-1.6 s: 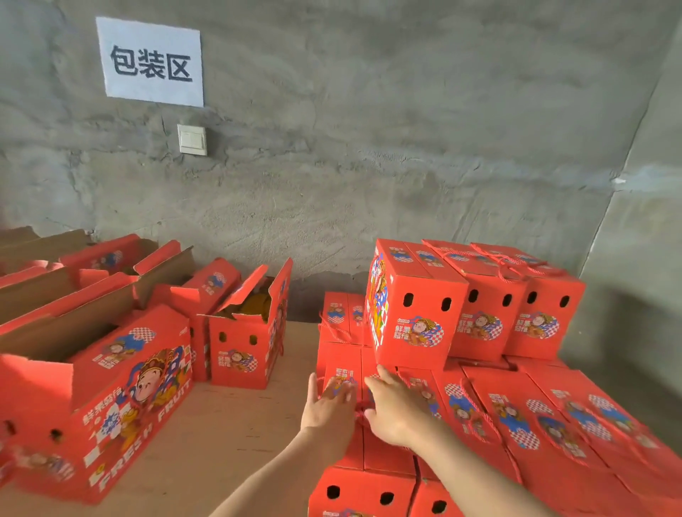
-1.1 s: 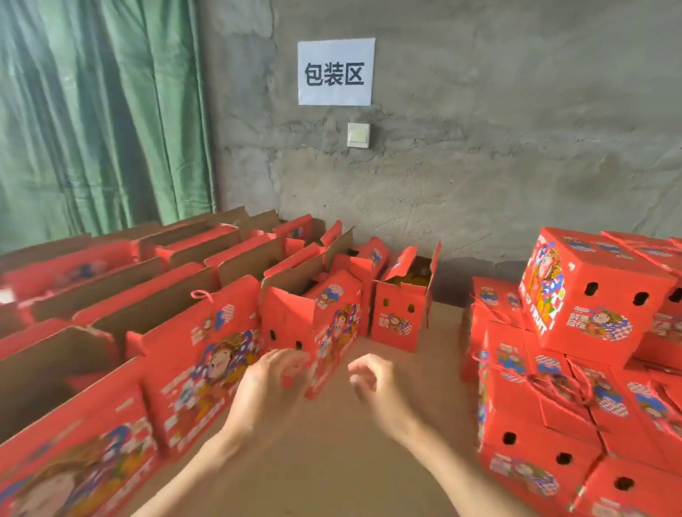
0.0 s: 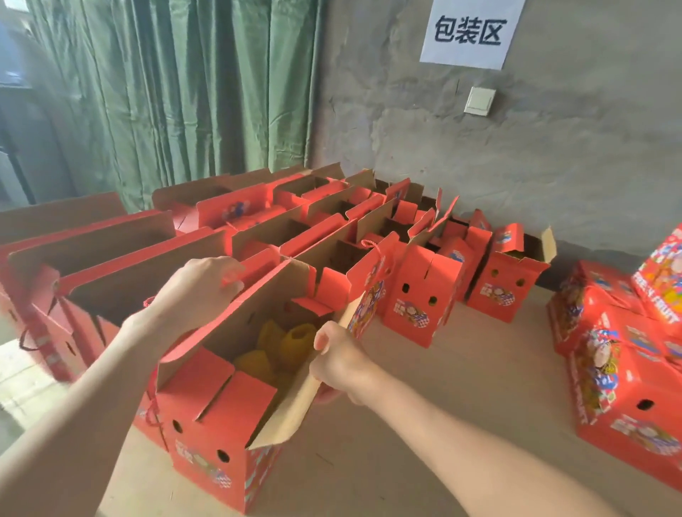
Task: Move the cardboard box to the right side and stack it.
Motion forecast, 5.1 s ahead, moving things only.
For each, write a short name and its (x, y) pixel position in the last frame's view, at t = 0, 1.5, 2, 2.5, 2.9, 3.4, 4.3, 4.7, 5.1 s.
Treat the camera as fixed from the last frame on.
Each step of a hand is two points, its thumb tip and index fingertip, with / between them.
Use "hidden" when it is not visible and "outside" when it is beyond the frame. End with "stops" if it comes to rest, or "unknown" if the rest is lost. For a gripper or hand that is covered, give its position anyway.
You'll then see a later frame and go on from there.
red cardboard fruit box with rope handles: (254, 384) hidden hidden outside outside outside outside outside outside

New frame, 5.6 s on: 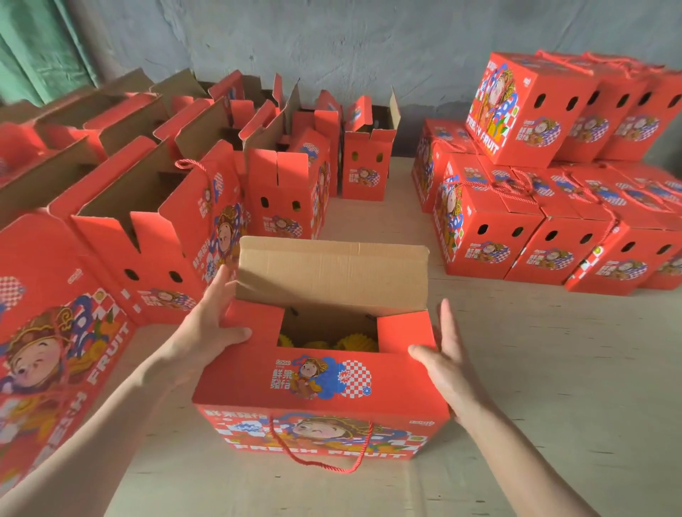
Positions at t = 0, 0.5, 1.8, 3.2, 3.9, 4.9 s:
red cardboard fruit box with rope handles: (325, 382) (318, 392) (322, 387) (341, 342) (353, 349) (353, 366)
left hand: (248, 331)/(230, 264) (254, 353)/(254, 302) (262, 341)/(281, 294) (307, 275)/(326, 267) (284, 317)/(288, 359) (316, 227)/(307, 246)
right hand: (410, 344)/(431, 297) (406, 347)/(404, 314) (417, 346)/(384, 318) (394, 381)/(379, 333) (404, 323)/(395, 346) (349, 224)/(340, 231)

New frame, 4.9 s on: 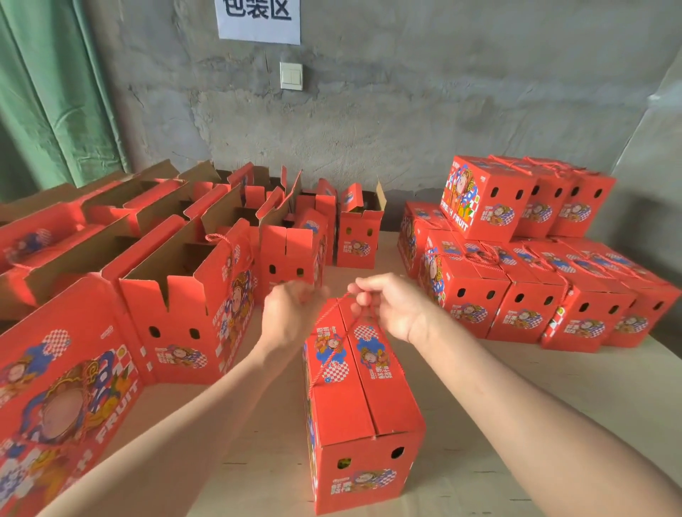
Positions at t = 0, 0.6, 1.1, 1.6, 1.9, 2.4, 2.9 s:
red cardboard fruit box with rope handles: (360, 403) (359, 350) (391, 366) (403, 363) (402, 357) (414, 297) (417, 278)
left hand: (328, 287)/(320, 302) (365, 308)/(333, 270) (406, 364)/(346, 310) (423, 366)/(378, 322) (380, 369)/(380, 358) (381, 313)/(386, 297) (315, 289)/(321, 286)
right hand: (354, 284)/(349, 289) (357, 196)/(355, 206) (396, 252)/(388, 261) (410, 360)/(424, 304) (413, 387)/(391, 346) (390, 317)/(386, 285) (397, 285)/(391, 272)

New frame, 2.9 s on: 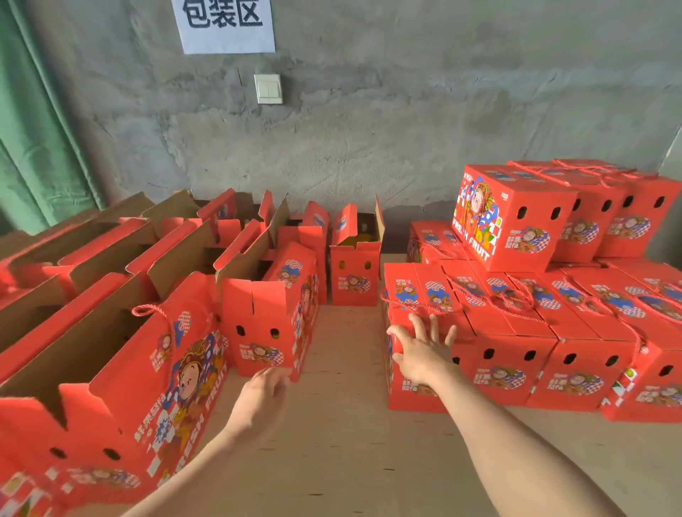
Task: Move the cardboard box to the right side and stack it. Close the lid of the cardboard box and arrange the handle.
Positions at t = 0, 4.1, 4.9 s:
red cardboard fruit box with rope handles: (424, 336) (419, 356) (419, 356)
red cardboard fruit box with rope handles: (272, 314) outside (323, 513)
left hand: (280, 374)/(291, 364) (183, 432)/(213, 425) (211, 495)/(222, 486)
right hand: (399, 348)/(390, 328) (451, 486)/(403, 481) (438, 480)/(423, 483)

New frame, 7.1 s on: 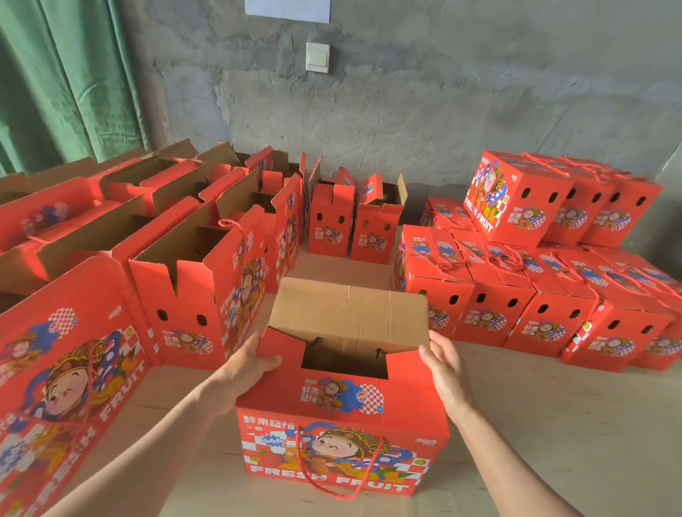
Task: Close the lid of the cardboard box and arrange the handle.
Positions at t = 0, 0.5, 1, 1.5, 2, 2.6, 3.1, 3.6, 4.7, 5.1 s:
red cardboard fruit box with rope handles: (341, 409) (342, 414) (341, 413) (341, 413) (341, 413) (340, 412) (344, 414) (352, 391) (352, 394) (351, 396)
left hand: (281, 353)/(276, 334) (285, 361)/(277, 322) (309, 365)/(287, 306) (324, 365)/(322, 321) (321, 363)/(322, 321) (324, 355)/(325, 318) (304, 383)/(288, 354) (306, 311)/(293, 292) (298, 372)/(326, 390) (329, 327)/(337, 331)
right hand: (418, 350)/(424, 335) (406, 392)/(407, 347) (404, 379)/(393, 350) (403, 372)/(393, 344) (402, 375)/(393, 341) (383, 389)/(369, 359) (394, 363)/(380, 345) (393, 415)/(397, 368) (396, 350)/(383, 359) (395, 268)/(378, 279)

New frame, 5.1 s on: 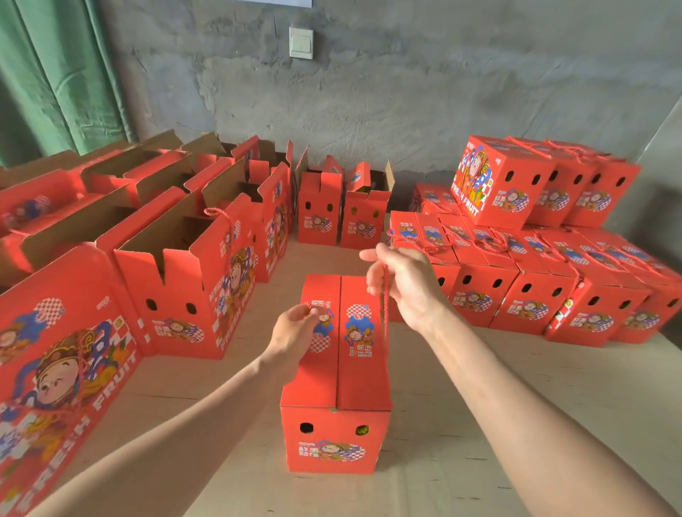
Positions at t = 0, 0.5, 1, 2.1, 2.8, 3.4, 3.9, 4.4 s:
red cardboard fruit box with rope handles: (338, 373) (341, 378) (348, 345) (355, 360) (445, 349) (515, 333) (568, 344) (619, 336)
left hand: (316, 309)/(324, 313) (327, 265)/(314, 288) (316, 293)/(317, 272) (331, 338)/(324, 329) (389, 335)/(374, 313) (442, 320)/(439, 297) (491, 334)/(506, 342) (496, 326)/(508, 327)
right hand: (377, 248)/(361, 259) (342, 269)/(332, 271) (348, 188)/(340, 201) (348, 271)/(350, 275) (460, 220)/(475, 232) (477, 300)/(496, 258) (501, 320)/(515, 305) (558, 309)/(566, 290)

